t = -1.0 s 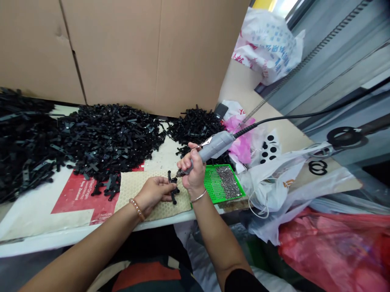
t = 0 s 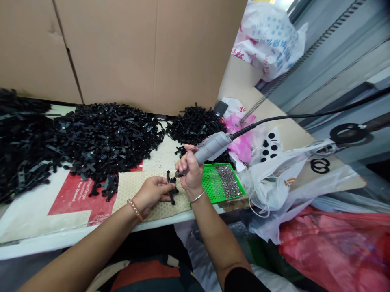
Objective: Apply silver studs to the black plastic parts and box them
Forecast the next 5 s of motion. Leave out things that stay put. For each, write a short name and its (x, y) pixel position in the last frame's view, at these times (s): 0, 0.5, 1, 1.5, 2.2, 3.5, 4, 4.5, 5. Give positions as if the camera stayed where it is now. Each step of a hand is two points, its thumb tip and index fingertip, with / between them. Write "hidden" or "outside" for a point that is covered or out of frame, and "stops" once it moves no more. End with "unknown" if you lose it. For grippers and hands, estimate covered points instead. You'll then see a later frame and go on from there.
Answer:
grey electric screwdriver: (206, 152) (199, 148) (250, 167) (246, 173) (245, 173) (210, 158) (209, 159) (202, 160) (252, 163)
right hand: (188, 152)/(186, 148) (178, 155)/(176, 154) (233, 164)/(231, 159) (230, 172)/(229, 168) (229, 173)/(227, 169) (192, 161)/(189, 156) (190, 162)/(187, 157) (181, 169)/(179, 166) (234, 161)/(232, 156)

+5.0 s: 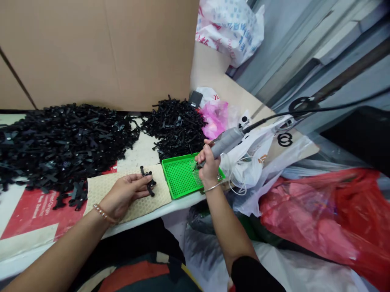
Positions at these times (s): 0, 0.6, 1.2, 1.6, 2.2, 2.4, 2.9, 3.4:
grey electric screwdriver: (221, 145) (214, 147) (221, 146) (173, 142) (174, 143) stops
right hand: (205, 146)/(204, 142) (200, 149)/(200, 146) (203, 146)/(203, 139) (156, 145)/(155, 141) (157, 147)/(157, 144) (158, 147)/(158, 144) (156, 150)/(156, 146) (156, 151)/(157, 145)

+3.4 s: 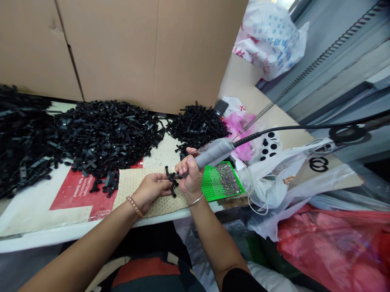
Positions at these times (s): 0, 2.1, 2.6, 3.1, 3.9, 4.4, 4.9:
grey electric screwdriver: (208, 155) hidden hidden (208, 141) stops
black plastic hinged assembly: (172, 181) outside hidden hidden hidden hidden hidden
black plastic link arm: hidden hidden hidden hidden hidden (171, 138) (133, 183)
left hand: (175, 185)/(174, 181) outside outside (172, 260)/(184, 229) (32, 167)/(18, 179) outside/(10, 154) (78, 185)/(86, 177)

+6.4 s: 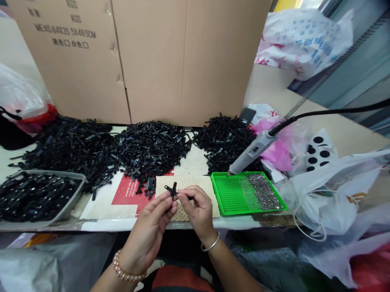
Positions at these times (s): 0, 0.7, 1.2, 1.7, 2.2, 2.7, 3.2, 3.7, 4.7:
black plastic bracket piece: (174, 193) (160, 193) (107, 194) (135, 203) (164, 209) (165, 222) (166, 223) (167, 218) (169, 209)
black plastic link arm: (174, 192) (166, 198) (112, 201) (137, 211) (167, 213) (167, 232) (169, 234) (170, 229) (173, 218)
black plastic branched piece: hidden hidden (151, 177) (144, 189) (172, 189) (170, 185) (169, 191) (170, 190) (170, 186)
left hand: (170, 202)/(171, 193) (159, 190)/(160, 191) (108, 189)/(110, 190) (133, 192)/(140, 192) (161, 196)/(165, 197) (165, 210)/(169, 213) (167, 208)/(169, 213) (169, 204)/(171, 207) (168, 198)/(169, 198)
right hand: (180, 196)/(178, 195) (169, 203)/(164, 195) (149, 181)/(148, 179) (142, 187)/(142, 184) (172, 195)/(175, 187) (171, 188)/(172, 178) (170, 195)/(169, 183) (172, 191)/(171, 182) (171, 191)/(172, 178)

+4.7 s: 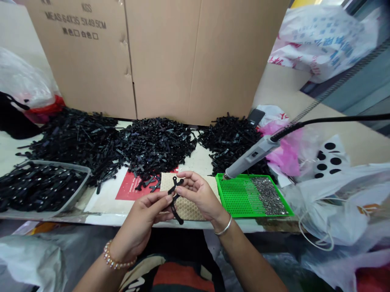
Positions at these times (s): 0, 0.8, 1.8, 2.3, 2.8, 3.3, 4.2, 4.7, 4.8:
grey electric screwdriver: (251, 157) (251, 157) (297, 177) (291, 176) (292, 176) (266, 158) (261, 159) stops
black plastic bracket piece: (175, 208) (174, 192) (218, 192) stops
black plastic branched piece: (176, 185) (178, 195) hidden hidden hidden hidden hidden hidden hidden
left hand: (175, 198)/(174, 197) (178, 196)/(174, 190) (223, 194)/(220, 191) (222, 195)/(219, 190) (223, 195)/(218, 190) (222, 194)/(218, 190) (224, 194)/(217, 191) stops
right hand: (177, 190)/(178, 177) (183, 207)/(185, 194) (270, 175)/(267, 172) (265, 174)/(262, 172) (268, 173)/(267, 166) (244, 156)/(238, 155) (239, 159)/(235, 157) (237, 160)/(234, 158) (235, 161)/(232, 159)

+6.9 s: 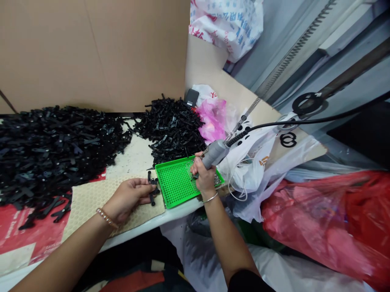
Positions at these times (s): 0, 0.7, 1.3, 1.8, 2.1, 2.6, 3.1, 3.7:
grey electric screwdriver: (211, 156) (182, 156) (183, 156) (182, 157) (182, 157) (180, 158) (170, 157) (218, 152)
right hand: (197, 158)/(197, 156) (161, 162)/(161, 157) (161, 162)/(163, 157) (161, 164)/(161, 158) (159, 164)/(161, 158) (156, 167)/(160, 159) (147, 172)/(147, 168) (201, 153)/(202, 150)

